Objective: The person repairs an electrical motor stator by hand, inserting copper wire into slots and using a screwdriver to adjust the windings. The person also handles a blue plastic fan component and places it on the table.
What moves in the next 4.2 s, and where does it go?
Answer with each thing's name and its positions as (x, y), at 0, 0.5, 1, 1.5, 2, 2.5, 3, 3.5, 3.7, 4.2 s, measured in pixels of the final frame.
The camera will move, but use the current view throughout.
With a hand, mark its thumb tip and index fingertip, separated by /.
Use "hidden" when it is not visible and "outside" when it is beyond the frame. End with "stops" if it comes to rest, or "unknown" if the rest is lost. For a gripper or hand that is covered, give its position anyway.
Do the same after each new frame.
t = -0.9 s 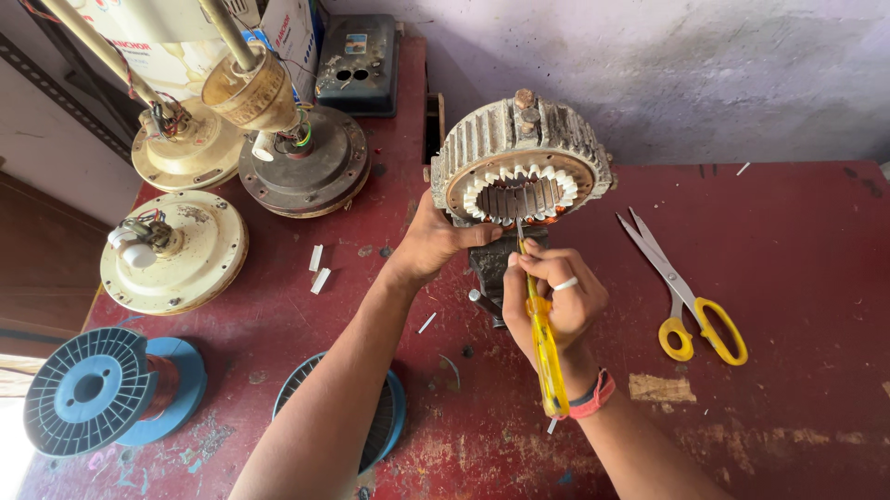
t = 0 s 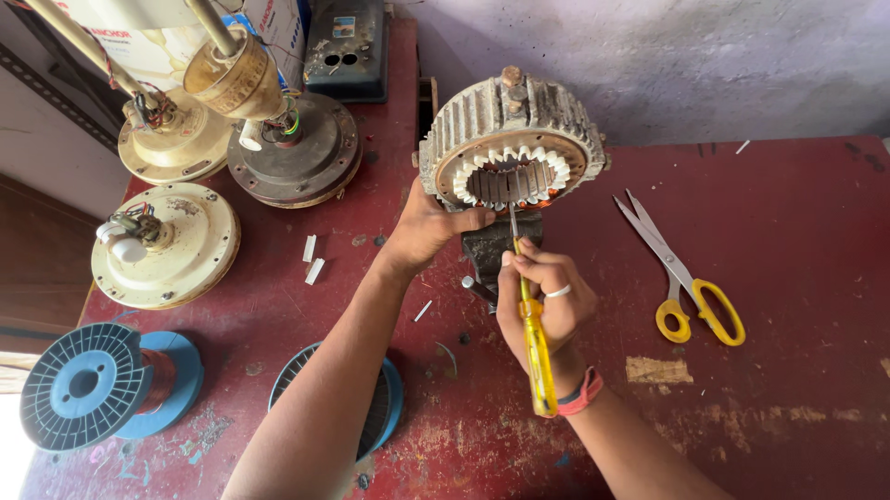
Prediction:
yellow-handled screwdriver: (531, 317) (522, 291) (524, 293) (526, 314) (531, 318) (556, 345) (562, 316) (523, 261) (538, 304) (540, 341)
right hand: (507, 255)/(519, 263) (505, 230)/(512, 240) (507, 234)/(515, 241) (495, 266)/(494, 271) (507, 267)/(514, 280) (533, 282)/(526, 296) (513, 251)/(519, 270) (475, 207)/(506, 241) (495, 230)/(509, 258) (501, 277)/(508, 292)

